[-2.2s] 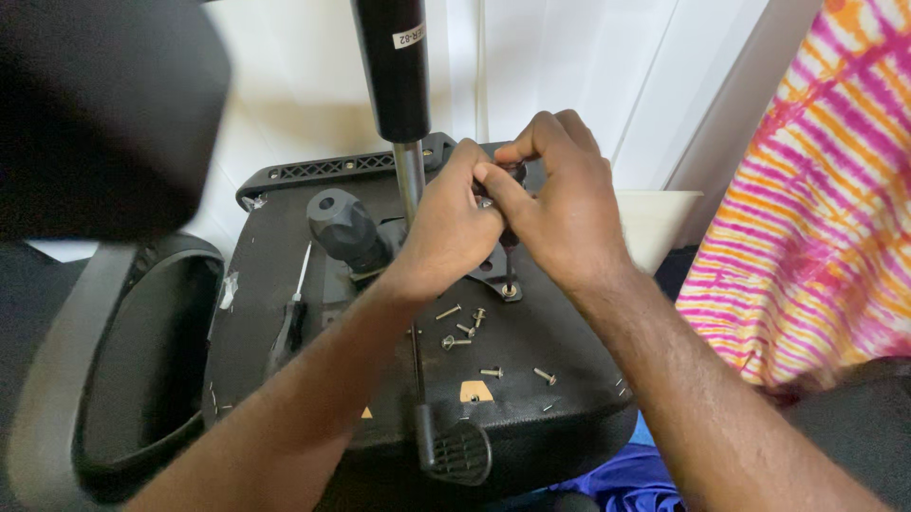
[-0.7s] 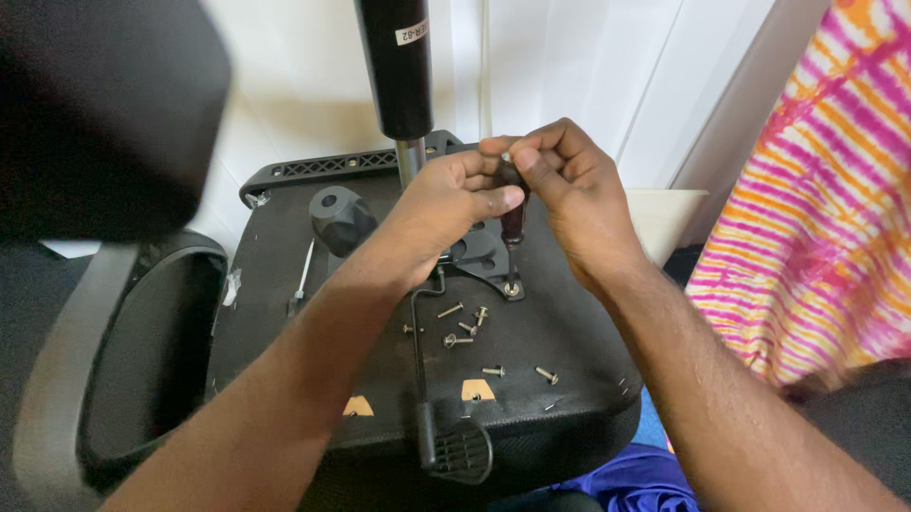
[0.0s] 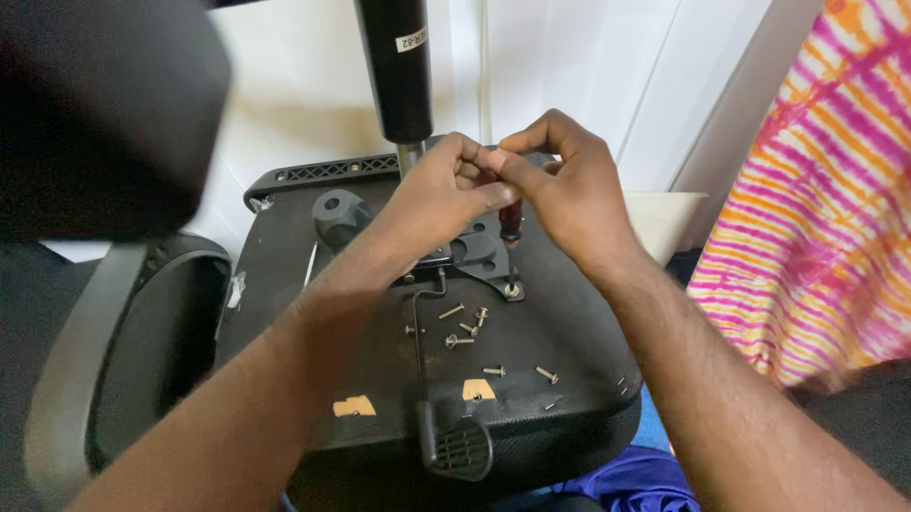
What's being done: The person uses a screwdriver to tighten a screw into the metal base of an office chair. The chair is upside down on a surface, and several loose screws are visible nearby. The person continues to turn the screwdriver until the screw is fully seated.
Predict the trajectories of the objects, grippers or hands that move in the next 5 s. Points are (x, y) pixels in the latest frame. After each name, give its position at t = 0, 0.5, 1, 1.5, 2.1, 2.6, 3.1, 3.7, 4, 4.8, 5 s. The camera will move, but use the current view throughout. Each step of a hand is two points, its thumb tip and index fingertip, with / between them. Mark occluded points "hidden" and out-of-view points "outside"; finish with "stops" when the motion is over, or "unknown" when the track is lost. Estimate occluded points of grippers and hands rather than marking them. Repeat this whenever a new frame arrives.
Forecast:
left hand: (511, 187)/(497, 164) (526, 197)/(516, 182) (537, 195)/(511, 176) (521, 200)/(514, 184) (514, 203)/(506, 168) (520, 203)/(510, 190) (519, 206)/(516, 181) (516, 198)/(502, 179) (526, 194)/(492, 178) (537, 217)/(525, 184) (541, 217)/(508, 192)
right hand: (497, 160)/(512, 157) (526, 158)/(513, 158) (519, 165)/(520, 159) (522, 159)/(512, 157) (498, 170)/(491, 171) (509, 166)/(509, 166) (505, 173)/(506, 165) (502, 171)/(511, 159) (490, 175)/(515, 163) (537, 167)/(529, 164) (515, 178)/(525, 166)

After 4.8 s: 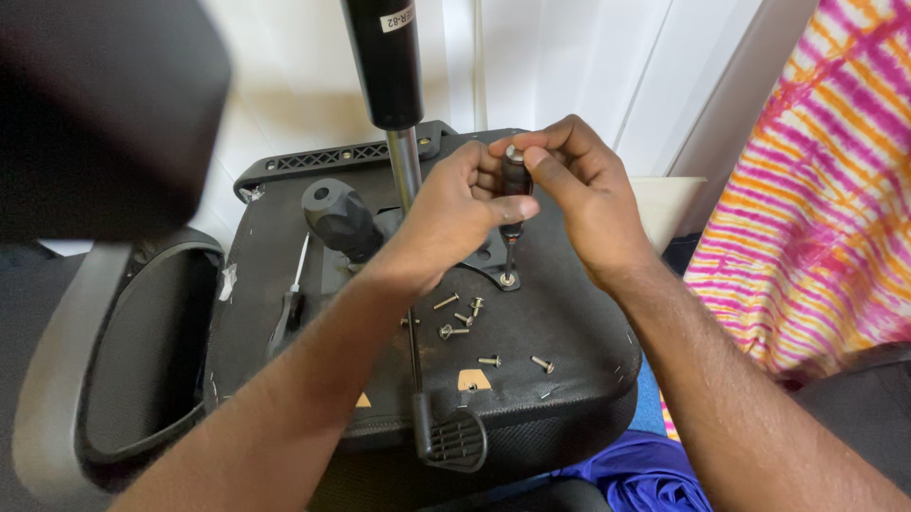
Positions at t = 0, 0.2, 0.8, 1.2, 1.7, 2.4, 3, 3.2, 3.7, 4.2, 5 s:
left hand: (532, 204)/(520, 171) (537, 204)/(503, 179) (523, 203)/(524, 178) (525, 196)/(493, 184) (513, 201)/(518, 178) (519, 203)/(528, 179) (524, 197)/(523, 171) (519, 199)/(527, 182) (526, 199)/(491, 187) (516, 193)/(526, 188) (523, 197)/(519, 169)
right hand: (532, 153)/(523, 150) (510, 164)/(520, 152) (522, 154)/(503, 151) (490, 172)/(505, 160) (509, 154)/(494, 147) (530, 166)/(517, 149) (515, 169)/(516, 158) (519, 159)/(508, 156) (488, 168)/(513, 160) (525, 153)/(510, 154) (504, 166)/(510, 157)

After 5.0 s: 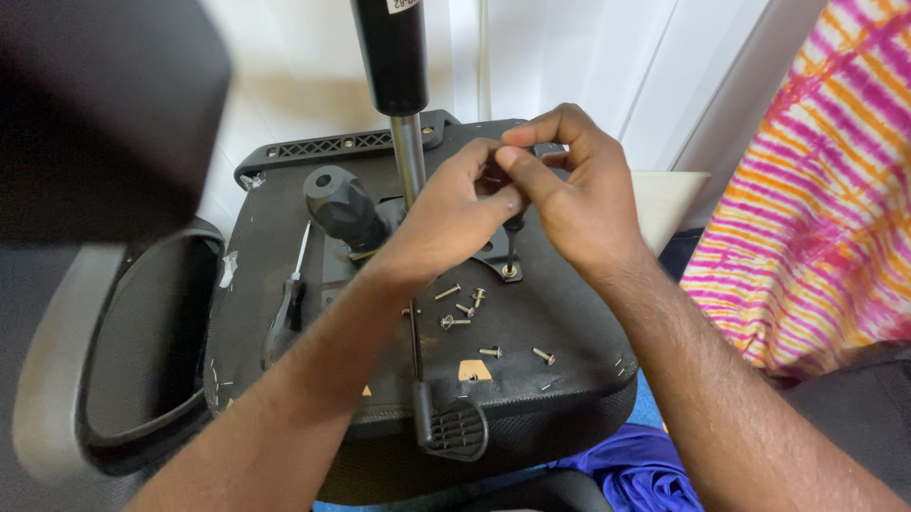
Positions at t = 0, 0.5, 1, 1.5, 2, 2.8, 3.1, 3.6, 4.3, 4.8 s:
red and black screwdriver: (512, 213) (513, 204) (510, 208) (515, 203) (505, 206) (505, 201) (506, 204) (469, 196) (426, 321) (433, 373)
left hand: (527, 188)/(523, 160) (523, 185)/(518, 165) (535, 189)/(495, 174) (519, 185)/(528, 166) (511, 184)/(492, 166) (506, 173)/(517, 150) (507, 185)/(505, 159) (484, 185)/(471, 179) (400, 341)/(384, 311) (414, 404)/(397, 370)
right hand: (508, 157)/(515, 148) (529, 139)/(521, 133) (497, 155)/(512, 145) (535, 144)/(511, 139) (499, 170)/(493, 133) (514, 140)/(507, 139) (522, 144)/(505, 144) (483, 224)/(483, 184) (478, 324)/(479, 312) (509, 356)/(504, 348)

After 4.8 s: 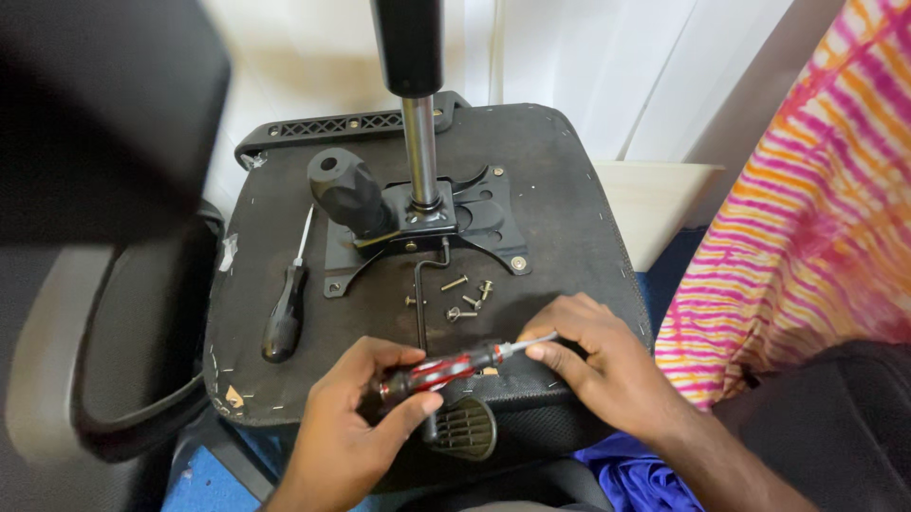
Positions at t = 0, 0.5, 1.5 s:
red and black screwdriver: (453, 368) (441, 367) (483, 356)
left hand: (434, 400)/(416, 363) (408, 400)/(393, 362) (450, 382)/(441, 352)
right hand: (533, 353)/(528, 344) (521, 355)/(516, 341) (520, 372)/(528, 341)

